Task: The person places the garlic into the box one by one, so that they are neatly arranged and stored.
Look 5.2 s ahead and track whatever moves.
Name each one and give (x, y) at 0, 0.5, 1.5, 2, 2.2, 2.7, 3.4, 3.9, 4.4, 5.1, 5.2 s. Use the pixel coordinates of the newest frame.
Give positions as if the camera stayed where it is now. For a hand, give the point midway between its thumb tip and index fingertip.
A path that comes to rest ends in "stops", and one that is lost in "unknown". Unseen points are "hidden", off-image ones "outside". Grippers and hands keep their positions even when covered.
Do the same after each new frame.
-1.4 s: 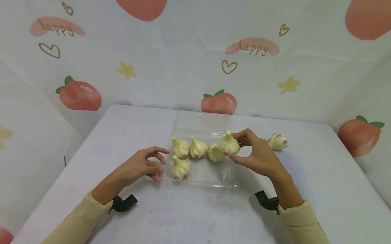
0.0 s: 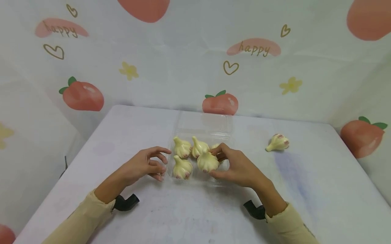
garlic bulb: (207, 161) (204, 167) (201, 170) stops
right hand: (209, 167) (205, 170) (202, 174) (202, 173) (203, 173) (206, 171) (223, 158) (242, 148) (253, 145) (283, 143) (281, 144)

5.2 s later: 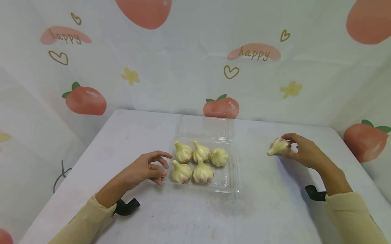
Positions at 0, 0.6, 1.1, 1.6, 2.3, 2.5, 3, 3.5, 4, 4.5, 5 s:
garlic bulb: (280, 146) (278, 147) (285, 153) (287, 157) (270, 154) (270, 156) (274, 158) (277, 167) (273, 169) (269, 167) (269, 167)
right hand: (282, 147) (279, 146) (282, 151) (289, 158) (277, 156) (273, 155) (276, 161) (279, 169) (276, 173) (273, 172) (272, 171)

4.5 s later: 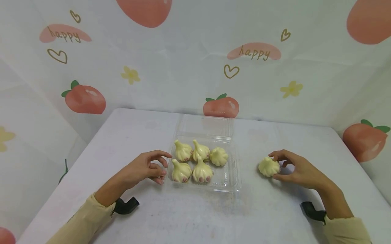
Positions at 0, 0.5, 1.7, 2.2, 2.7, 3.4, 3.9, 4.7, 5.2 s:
garlic bulb: (269, 167) (269, 166) (278, 161) (279, 159) (277, 158) (272, 156) (269, 156) (259, 155) (253, 156)
right hand: (273, 171) (272, 171) (280, 165) (282, 163) (280, 163) (276, 162) (272, 161) (262, 161) (257, 161)

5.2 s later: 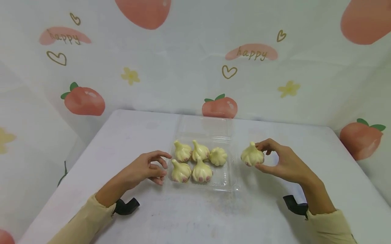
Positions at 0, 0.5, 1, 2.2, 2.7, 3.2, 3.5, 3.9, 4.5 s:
garlic bulb: (252, 155) (248, 157) (238, 159) (226, 165) (223, 170) (221, 173) stops
left hand: (167, 167) (167, 167) (167, 167) (167, 167) (167, 167) (167, 166) (167, 165) (164, 145) (170, 122)
right hand: (256, 160) (251, 162) (241, 163) (228, 168) (222, 172) (219, 176) (221, 176) (222, 176) (230, 168)

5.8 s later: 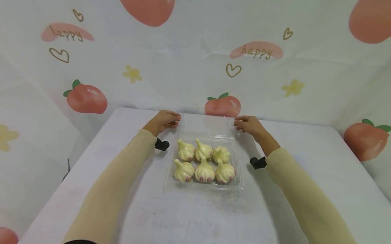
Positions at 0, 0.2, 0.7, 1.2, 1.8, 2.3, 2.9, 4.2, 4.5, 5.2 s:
clear plastic clamshell box: (205, 162) (205, 162) (206, 160) (206, 159) (206, 159) (206, 159) (206, 160) (208, 157) (209, 152) (212, 146)
left hand: (179, 117) (177, 115) (177, 109) (177, 96) (176, 85) (175, 87) (172, 99) (169, 123) (171, 130) (172, 141)
right hand: (234, 120) (234, 118) (237, 112) (242, 101) (248, 90) (250, 93) (254, 105) (257, 127) (257, 133) (254, 143)

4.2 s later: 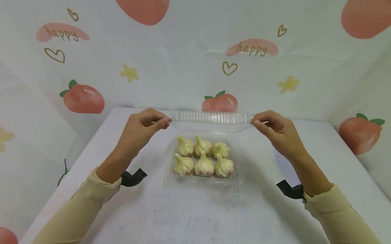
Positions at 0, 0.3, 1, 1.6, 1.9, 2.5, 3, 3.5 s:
clear plastic clamshell box: (205, 153) (207, 148) (209, 143) stops
left hand: (167, 121) (169, 128) (170, 138) (172, 145) (173, 148) stops
right hand: (254, 123) (254, 129) (251, 139) (248, 147) (245, 149) stops

